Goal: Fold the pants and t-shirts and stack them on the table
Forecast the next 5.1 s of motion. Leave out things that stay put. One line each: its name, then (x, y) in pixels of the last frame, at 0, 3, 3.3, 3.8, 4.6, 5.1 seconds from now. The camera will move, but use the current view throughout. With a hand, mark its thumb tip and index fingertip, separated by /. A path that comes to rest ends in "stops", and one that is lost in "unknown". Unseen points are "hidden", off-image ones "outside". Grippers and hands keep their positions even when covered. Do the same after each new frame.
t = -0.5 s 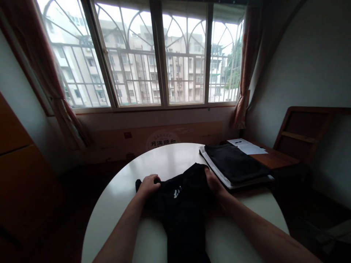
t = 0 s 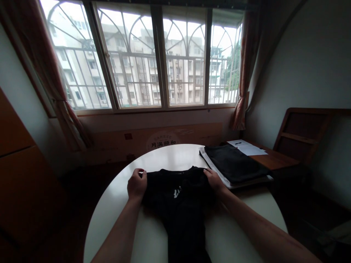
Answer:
black t-shirt with white LIFE print: (184, 213) (169, 225) (168, 221) (168, 207) (171, 199) (173, 196)
right hand: (202, 169)/(200, 173) (236, 48)/(246, 67) (196, 132)/(201, 132) (186, 152)/(188, 153) (176, 160)/(179, 155) (176, 157)/(179, 155)

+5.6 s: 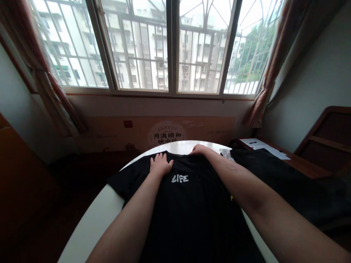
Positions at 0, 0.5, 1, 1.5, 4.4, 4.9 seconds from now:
black t-shirt with white LIFE print: (185, 210) (184, 209) (186, 212) (183, 246) stops
left hand: (172, 159)/(165, 154) (174, 160)/(165, 154) (171, 158)/(164, 153) (138, 261)/(145, 236) unknown
right hand: (191, 154)/(194, 154) (190, 147)/(191, 148) (227, 195)/(217, 194) unknown

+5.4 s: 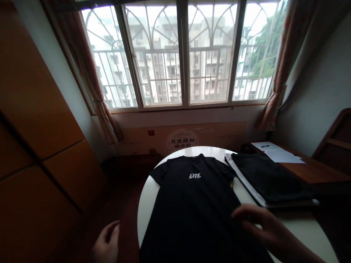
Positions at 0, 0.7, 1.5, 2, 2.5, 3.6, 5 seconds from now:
black t-shirt with white LIFE print: (196, 207) (194, 201) (195, 200) (191, 201) (194, 198) (193, 198) (193, 204)
left hand: (114, 227)/(117, 225) (148, 171)/(147, 169) (172, 166)/(169, 163) (174, 165)/(168, 161) (174, 165)/(168, 161) (174, 164)/(168, 161) (151, 168)/(146, 171)
right hand: (241, 222)/(233, 219) (183, 186)/(179, 179) (181, 189)/(179, 181) (190, 172)/(188, 168) unknown

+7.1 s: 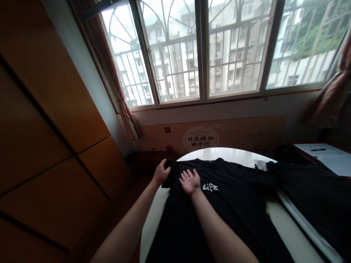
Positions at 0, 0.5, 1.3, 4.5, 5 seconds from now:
left hand: (171, 168)/(171, 163) (178, 165)/(179, 164) (175, 168)/(172, 164) unknown
right hand: (194, 169)/(186, 167) (195, 168)/(183, 167) (209, 162)/(212, 157) (247, 150)/(242, 150) (292, 213)/(280, 207)

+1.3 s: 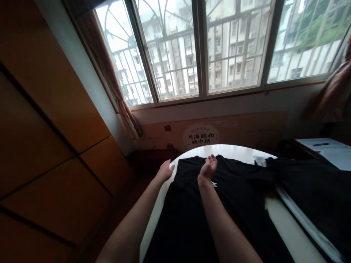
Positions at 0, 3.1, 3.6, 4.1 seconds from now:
right hand: (208, 159)/(211, 155) (245, 147)/(241, 147) (289, 210)/(278, 203) outside

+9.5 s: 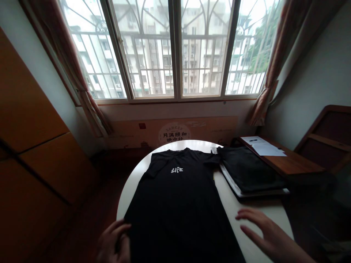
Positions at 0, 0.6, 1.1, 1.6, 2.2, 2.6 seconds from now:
black t-shirt with white LIFE print: (178, 201) (175, 194) stops
right hand: (241, 226)/(235, 219) (221, 155)/(219, 151) (217, 148)/(216, 148) (210, 149)/(210, 154) (207, 148)/(206, 155) (204, 151)/(203, 157)

